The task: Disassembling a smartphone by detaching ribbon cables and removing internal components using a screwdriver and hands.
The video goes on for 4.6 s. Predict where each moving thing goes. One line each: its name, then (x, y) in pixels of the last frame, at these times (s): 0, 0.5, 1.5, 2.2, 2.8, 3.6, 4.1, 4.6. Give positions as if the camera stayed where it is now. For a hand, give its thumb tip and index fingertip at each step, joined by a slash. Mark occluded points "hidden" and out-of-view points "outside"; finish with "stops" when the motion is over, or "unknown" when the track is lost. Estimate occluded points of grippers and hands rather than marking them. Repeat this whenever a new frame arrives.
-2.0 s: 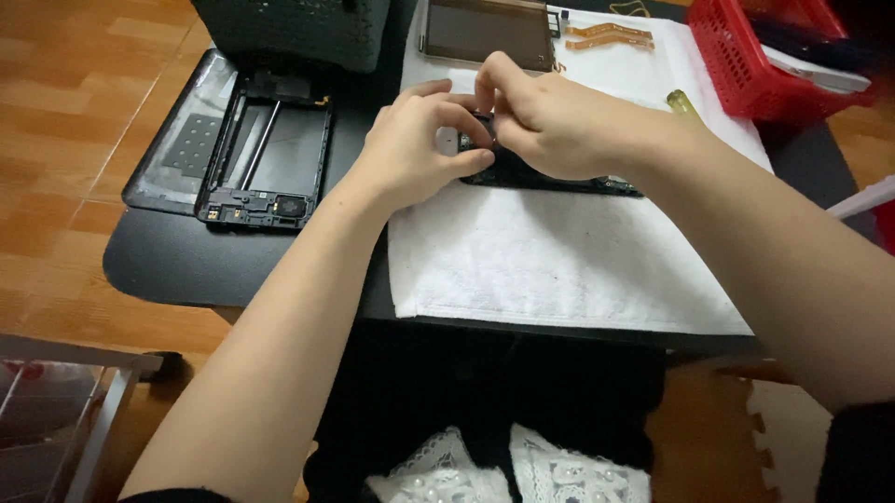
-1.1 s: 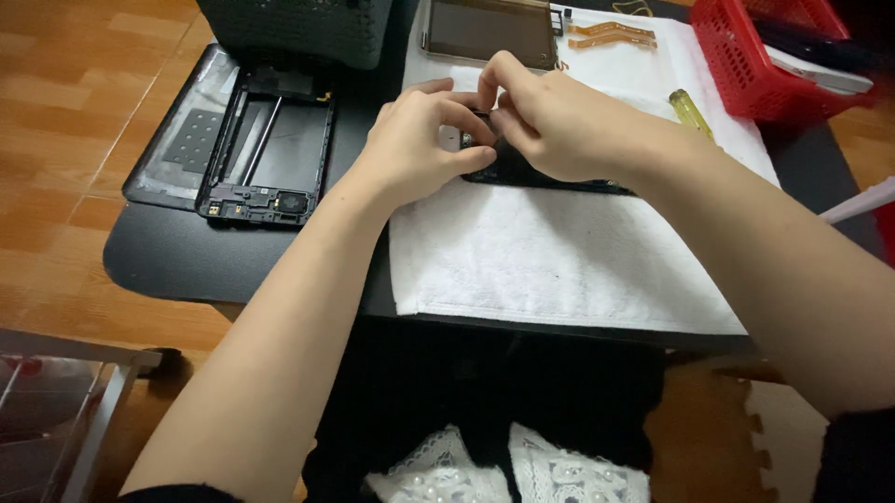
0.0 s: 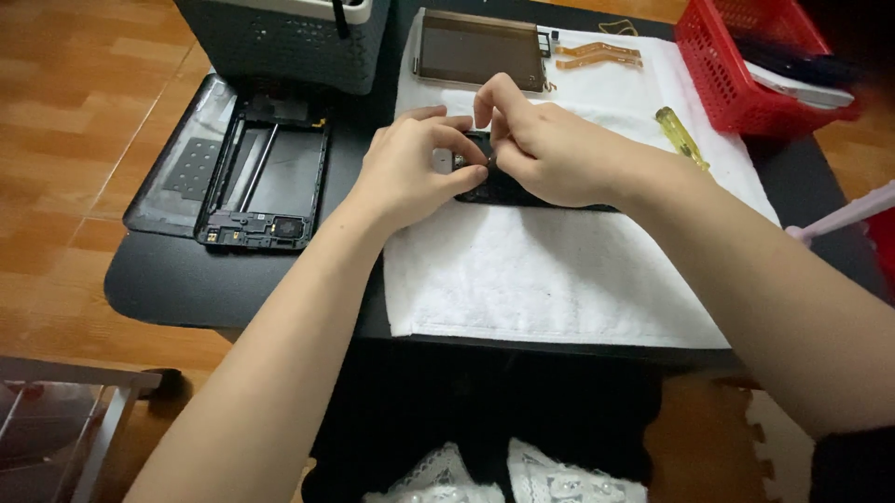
small silver precision screwdriver: (492, 151) (533, 136) (534, 136) (531, 137) (534, 136) (508, 113) (503, 123) (495, 121)
left hand: (482, 174)/(484, 171) (471, 163)/(474, 168) (517, 56)/(525, 50) (513, 56)/(518, 47) (495, 35)/(504, 38) (450, 125)/(462, 121) (456, 133)/(464, 125) (456, 134)/(463, 127)
right hand: (505, 142)/(486, 128) (545, 135)/(538, 112) (540, 133)/(527, 124) (538, 136)/(522, 134) (530, 137)/(521, 128) (489, 99)/(501, 129) (485, 109)/(496, 138) (479, 117)/(510, 143)

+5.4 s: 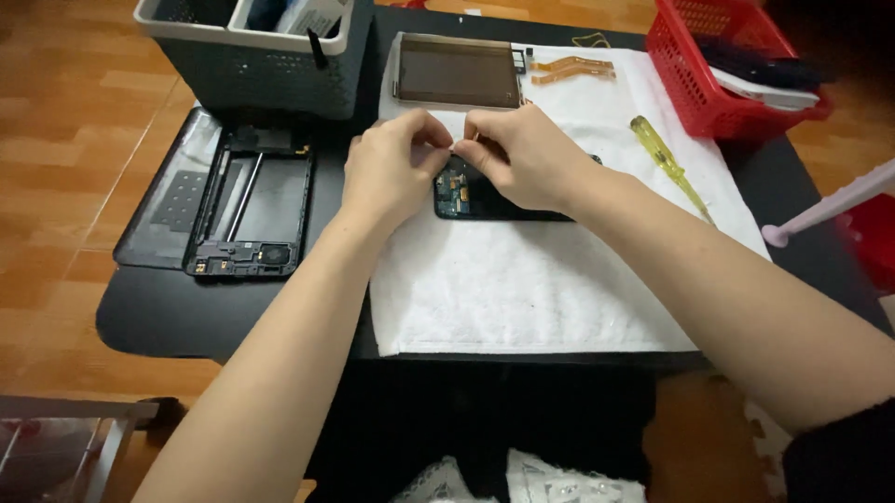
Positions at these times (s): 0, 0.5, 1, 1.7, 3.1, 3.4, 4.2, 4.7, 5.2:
small silver precision screwdriver: (473, 142) hidden hidden hidden hidden hidden (492, 151) stops
left hand: (442, 157)/(448, 144) (435, 152)/(441, 150) (435, 153)/(443, 149) (431, 152)/(443, 149) (434, 152)/(441, 146) (434, 151)/(442, 146) (457, 168)/(458, 167) (465, 158)/(454, 163) (447, 173)/(456, 147)
right hand: (459, 140)/(471, 158) (457, 130)/(493, 152) (473, 147)/(462, 149) (471, 145)/(446, 122) (459, 151)/(440, 123) (463, 147)/(441, 121) (493, 157)/(467, 126) (507, 145)/(489, 123) (512, 145)/(492, 121)

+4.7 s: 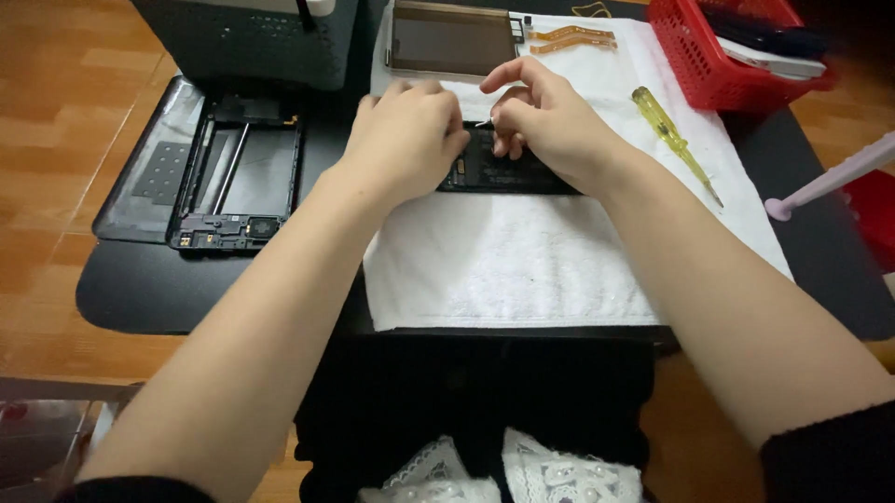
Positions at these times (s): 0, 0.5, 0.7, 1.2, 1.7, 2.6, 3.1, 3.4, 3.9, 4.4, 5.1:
small silver precision screwdriver: (495, 120) (494, 120) (494, 120) (494, 117) (495, 114) (503, 100) (523, 80) (517, 84) (522, 83) (510, 122) (511, 117)
left hand: (461, 132)/(450, 137) (443, 148)/(452, 122) (441, 150)/(453, 119) (440, 141)/(445, 136) (454, 135)/(446, 130) (452, 142)/(450, 141) (504, 169)/(496, 163) (496, 159)/(499, 173) (501, 149)/(491, 145) (475, 31)/(468, 34) (463, 25)/(483, 32)
right hand: (504, 116)/(485, 93) (510, 115)/(489, 91) (511, 115)/(489, 92) (507, 118)/(486, 98) (508, 121)/(486, 101) (512, 99)/(500, 84) (526, 87)/(517, 65) (526, 86)/(513, 70) (526, 85)/(513, 70) (505, 125)/(491, 117) (498, 121)/(487, 118)

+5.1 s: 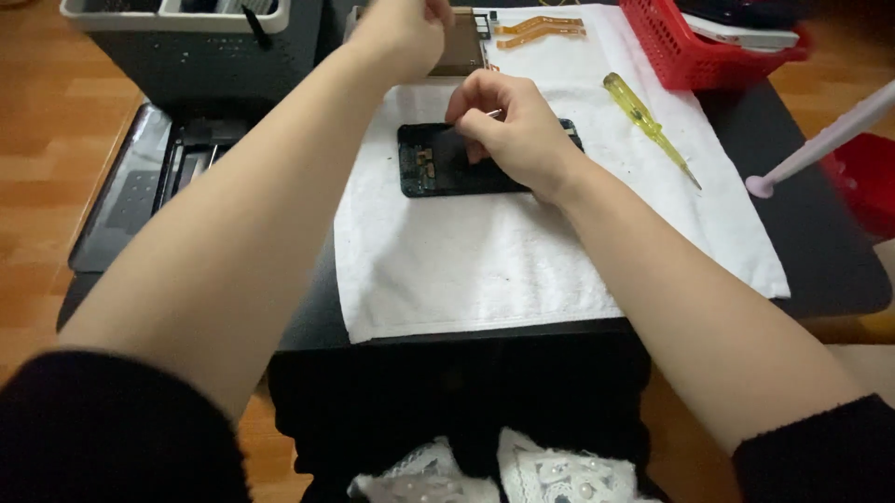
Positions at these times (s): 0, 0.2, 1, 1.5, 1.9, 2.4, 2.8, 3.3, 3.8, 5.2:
short orange flex cable with connector: (424, 154) (424, 154) (424, 158) (421, 158) (421, 159) (420, 159) (425, 158) (423, 154) (421, 151) (512, 81)
left hand: (429, 29)/(449, 35) (398, 68)/(423, 63) (397, 118)/(419, 121) (389, 152)/(406, 144) (413, 159)/(412, 162) (407, 162)/(410, 157) (407, 158)/(403, 153) (411, 159)/(431, 158) (380, 126)/(402, 133) (372, 117)/(397, 118)
right hand: (466, 125)/(454, 123) (473, 125)/(446, 132) (445, 155)/(431, 146) (430, 153)/(435, 153) (426, 149)/(435, 154) (428, 146)/(433, 152) (434, 146)/(436, 153) (440, 150)/(454, 155) (433, 142)/(440, 152) (528, 77)/(525, 84)

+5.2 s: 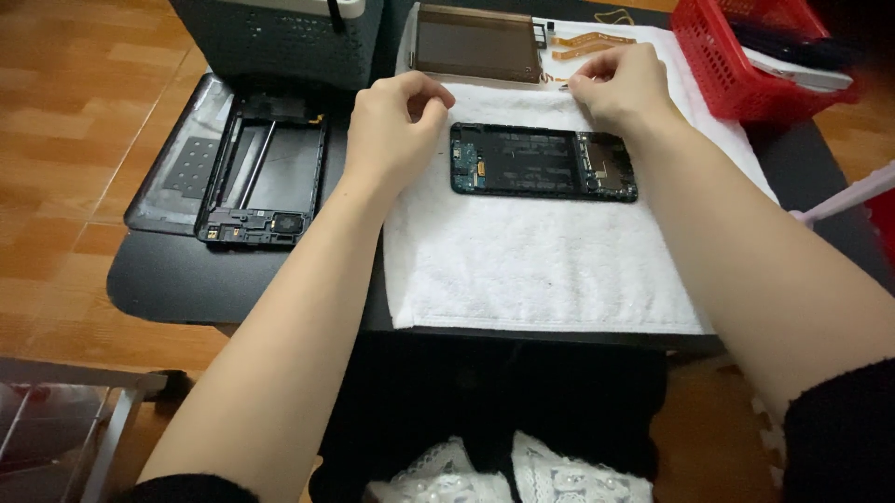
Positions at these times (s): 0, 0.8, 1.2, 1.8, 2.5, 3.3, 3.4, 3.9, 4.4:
short orange flex cable with connector: (564, 88) (565, 90) (565, 90) (561, 87) (579, 85) (620, 76) (621, 77) (630, 79) (639, 82)
right hand: (580, 86)/(576, 93) (599, 75)/(573, 81) (608, 84)/(568, 82) (567, 74)/(556, 74) (584, 74)/(586, 77) (624, 60)/(633, 66) (617, 64)/(632, 73) (623, 73)/(635, 83) (641, 63)/(628, 54)

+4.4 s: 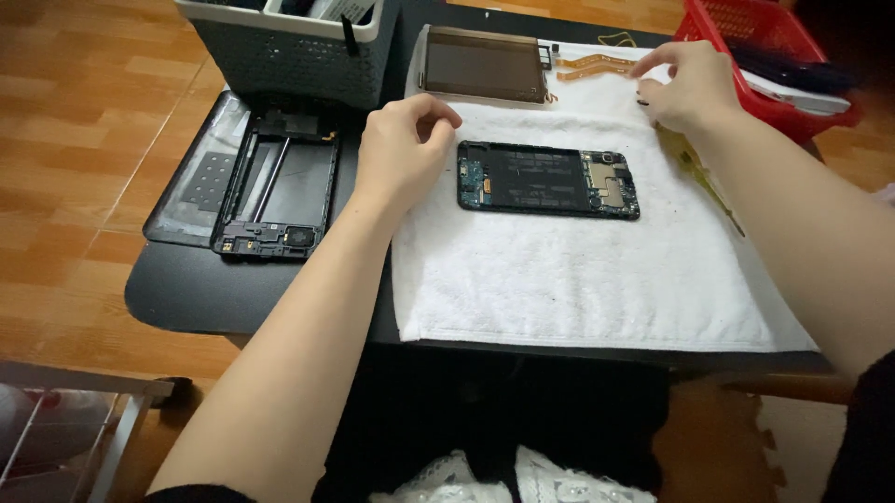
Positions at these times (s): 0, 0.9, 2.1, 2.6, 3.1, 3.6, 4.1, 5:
short orange flex cable with connector: (642, 102) hidden (645, 99) (645, 94) (642, 88) (643, 86) stops
left hand: (438, 125)/(460, 131) (437, 126)/(459, 131) (437, 127)/(461, 130) (438, 126)/(461, 130) (438, 126)/(462, 130) (439, 124)/(462, 129) (443, 129)/(465, 132) (451, 152)/(477, 155)
right hand: (644, 84)/(632, 76) (650, 111)/(641, 98) (659, 101)/(642, 100) (659, 100)/(647, 91) (667, 98)/(641, 95) (666, 98)/(646, 80) (551, 138)/(564, 135) (502, 155)/(497, 152)

